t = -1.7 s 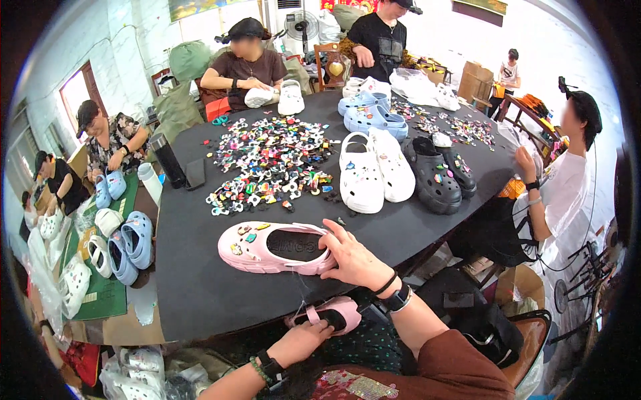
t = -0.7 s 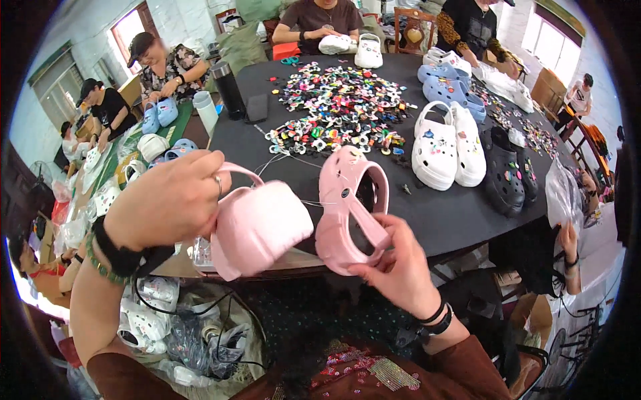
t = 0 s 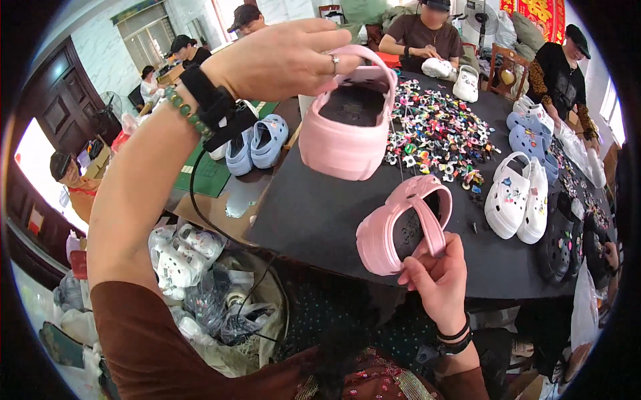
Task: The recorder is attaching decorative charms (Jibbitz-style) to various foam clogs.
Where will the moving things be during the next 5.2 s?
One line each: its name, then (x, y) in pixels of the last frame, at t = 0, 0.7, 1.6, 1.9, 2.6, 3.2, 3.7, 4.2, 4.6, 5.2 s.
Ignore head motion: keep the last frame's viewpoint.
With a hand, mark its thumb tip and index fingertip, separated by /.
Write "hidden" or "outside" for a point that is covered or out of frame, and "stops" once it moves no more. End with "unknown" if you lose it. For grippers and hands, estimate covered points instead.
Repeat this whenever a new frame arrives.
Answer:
pink clog with teal charm: (404, 224) (376, 239) (367, 237) (364, 239) stops
pink clog with green and yellow charms: (349, 115) (322, 173) stops
yellow charm: hidden (403, 230) (379, 240) (377, 241) (373, 261) (375, 262) (376, 256) (376, 257) (376, 254) hidden
small white charm: hidden (390, 196) hidden hidden (362, 222) (356, 221) (357, 218) (358, 217) (359, 215) hidden
left hand: (324, 85)/(345, 69) (298, 163)/(306, 156) (352, 214)/(370, 219) (367, 205)/(387, 215) (360, 237)/(371, 233) (362, 239)/(372, 232) (366, 240)/(371, 229) (370, 247)/(373, 231) (369, 241)/(373, 227) (356, 227)/(371, 224)
right hand: (407, 261)/(427, 245) (341, 298)/(356, 257) (382, 286)/(382, 276) (394, 274)/(395, 263) (371, 290)/(387, 259) (375, 271)/(381, 254) (371, 264)/(382, 248) (373, 266)/(379, 247) (372, 261)/(379, 247) (405, 229)/(406, 226)

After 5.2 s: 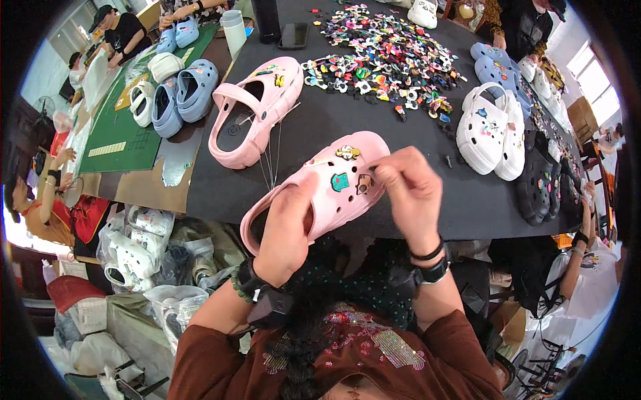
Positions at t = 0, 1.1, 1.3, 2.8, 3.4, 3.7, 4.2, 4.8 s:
pink clog with teal charm: (319, 190) (322, 202) (320, 202) (328, 200) (327, 196) (326, 181) (316, 178) (320, 182)
pink clog with green and yellow charms: (256, 111) (256, 111) (256, 111) (256, 111) (256, 111) (256, 111) (260, 106) (285, 77)
small white charm: hidden (345, 184) (343, 185) (340, 180) (330, 145) hidden hidden hidden
left hand: (308, 176)/(328, 167) (341, 199)/(348, 196) (344, 200)/(349, 194) (341, 203)/(344, 202) (347, 202)/(343, 209) (323, 169)/(326, 174) (221, 81)/(248, 84) (303, 86)/(305, 71)
right hand: (373, 172)/(374, 168) (352, 200)/(351, 181) (352, 191)/(351, 182) (343, 181)/(341, 176) (333, 144)/(331, 151) (399, 103)/(404, 82) (369, 210)/(361, 136) (372, 205)/(367, 144)

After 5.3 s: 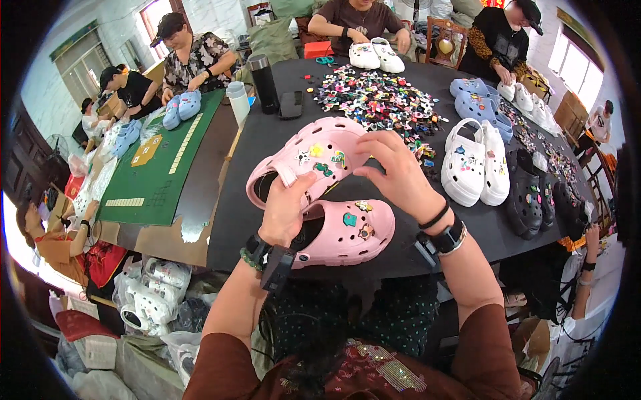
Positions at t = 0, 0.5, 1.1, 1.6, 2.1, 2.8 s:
pink clog with green and yellow charms: (307, 162) (298, 169) (288, 168) (299, 168) (299, 174) (290, 172)
white cartoon charm: (303, 157) (301, 157) (308, 160) (320, 155) hidden hidden
left hand: (314, 174)/(313, 157) (312, 174)/(310, 156) (318, 180)/(313, 159) (321, 181)/(321, 166) (323, 173)/(307, 170) (308, 163)/(312, 165)
right hand: (360, 173)/(360, 152) (326, 164)/(319, 143) (317, 168)/(310, 152) (324, 158)/(325, 156) (370, 128)/(377, 120) (315, 188)/(327, 167)

